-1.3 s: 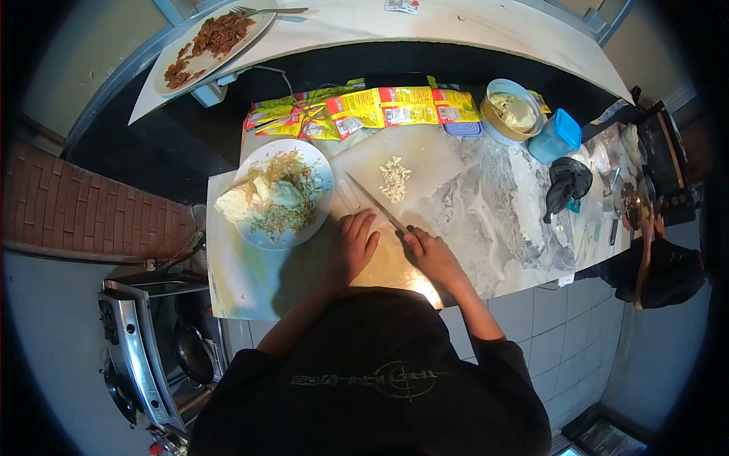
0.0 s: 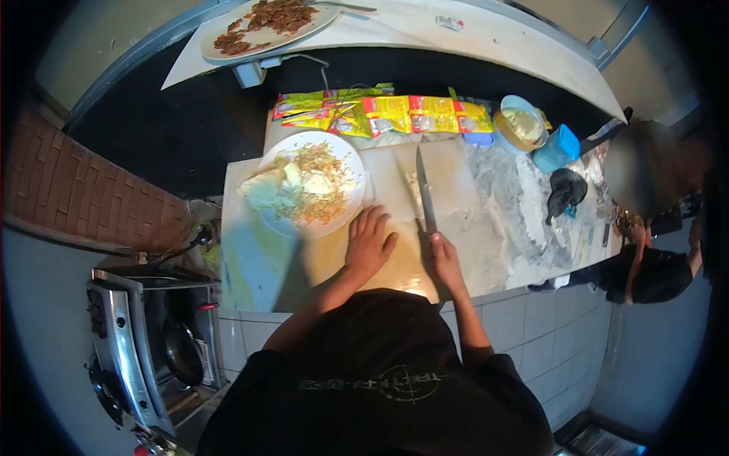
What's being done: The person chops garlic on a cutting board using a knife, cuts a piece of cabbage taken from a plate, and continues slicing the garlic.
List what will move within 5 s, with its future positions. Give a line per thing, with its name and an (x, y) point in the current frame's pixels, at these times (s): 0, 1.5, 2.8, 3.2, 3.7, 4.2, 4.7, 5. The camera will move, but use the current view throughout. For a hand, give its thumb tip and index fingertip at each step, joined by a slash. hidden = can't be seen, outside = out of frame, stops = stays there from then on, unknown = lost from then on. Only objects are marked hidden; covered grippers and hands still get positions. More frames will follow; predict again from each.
kitchen knife with black handle: (426, 203) (405, 193) (406, 193) (393, 160) (412, 164) (413, 169) stops
small cabbage chunk: (318, 184) (318, 184) (325, 174) (390, 188) (405, 203) (410, 208) (405, 214) (398, 213)
pile of chopped garlic: (413, 187) (436, 183) stops
left hand: (394, 232)/(386, 214) (367, 217)/(362, 203) (327, 172)/(318, 172) (389, 200)/(380, 202) (417, 221)/(402, 198) (422, 227)/(400, 202) (419, 226)/(398, 205) (407, 222)/(397, 204)
right hand: (435, 229)/(428, 241) (421, 220)/(417, 229) (415, 225)/(417, 221) (403, 204)/(404, 196) (417, 210)/(415, 202) (423, 209)/(420, 210) (419, 217)/(421, 212) (418, 220)/(418, 212)

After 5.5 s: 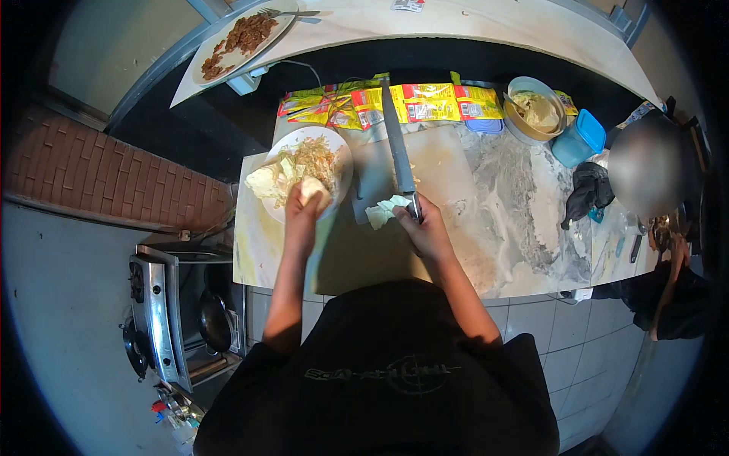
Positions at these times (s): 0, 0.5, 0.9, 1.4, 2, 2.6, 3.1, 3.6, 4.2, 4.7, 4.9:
kitchen knife with black handle: (401, 162) (450, 199) (422, 192) (391, 217) (397, 211) (409, 216) (407, 219) (409, 208) (407, 216) (405, 203) (404, 207)
cabbage leaf piece: (385, 210) (429, 233) (406, 229) (344, 215) (368, 202) (378, 199) stops
small cabbage chunk: (312, 190) (296, 187) (285, 185) stops
left hand: (318, 191)/(312, 177) (293, 185)/(286, 168) (390, 234)/(387, 213) (349, 215)/(346, 205) (367, 207)/(365, 199) (381, 209)/(382, 198) stops
right hand: (393, 209)/(395, 203) (434, 231)/(440, 236) (411, 230)/(417, 234) (404, 243)/(404, 250) (412, 237)/(414, 243) (425, 241)/(428, 248) (424, 247)/(431, 251) (426, 235)/(436, 235) (425, 240)/(433, 246) (422, 232)/(430, 234) (423, 232)/(428, 235)

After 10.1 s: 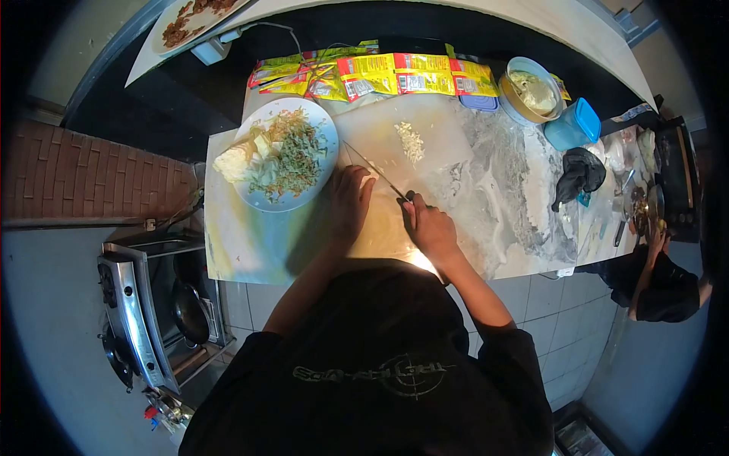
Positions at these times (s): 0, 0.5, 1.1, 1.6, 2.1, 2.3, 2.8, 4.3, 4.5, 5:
right hand: (407, 202)/(417, 201) (411, 212)/(416, 211) (408, 206)/(418, 203) (410, 213)/(415, 217) (405, 206)/(413, 207) (412, 208)/(416, 209) (407, 205)/(415, 202) (409, 203)/(416, 205) (410, 202)/(415, 205) (401, 199)/(412, 200)

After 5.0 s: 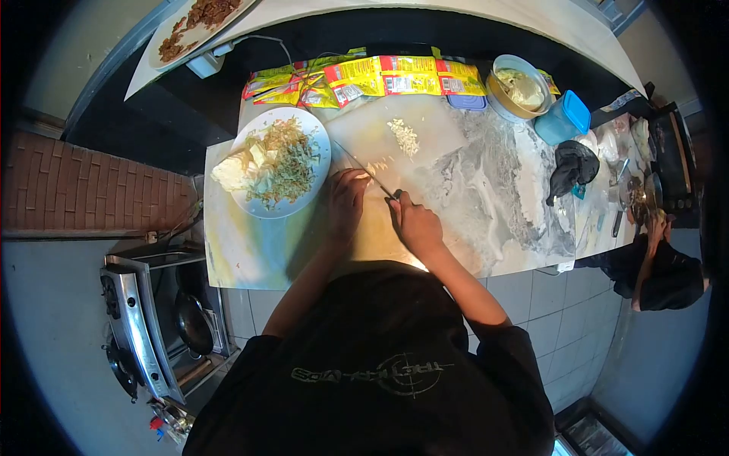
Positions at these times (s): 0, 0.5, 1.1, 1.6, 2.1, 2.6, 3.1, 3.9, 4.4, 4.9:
kitchen knife with black handle: (375, 179) (388, 183) (385, 185) (389, 178) (385, 190) (380, 184) (384, 181) (387, 172) (383, 179) (381, 179)
right hand: (393, 200)/(404, 201) (406, 200)/(412, 205) (401, 203)/(406, 206) (406, 201)/(415, 203) (402, 209)/(404, 217) (398, 208)/(407, 207) (400, 204)/(404, 206) (402, 196)/(411, 200) (399, 199)/(405, 204) (394, 202)/(403, 203)

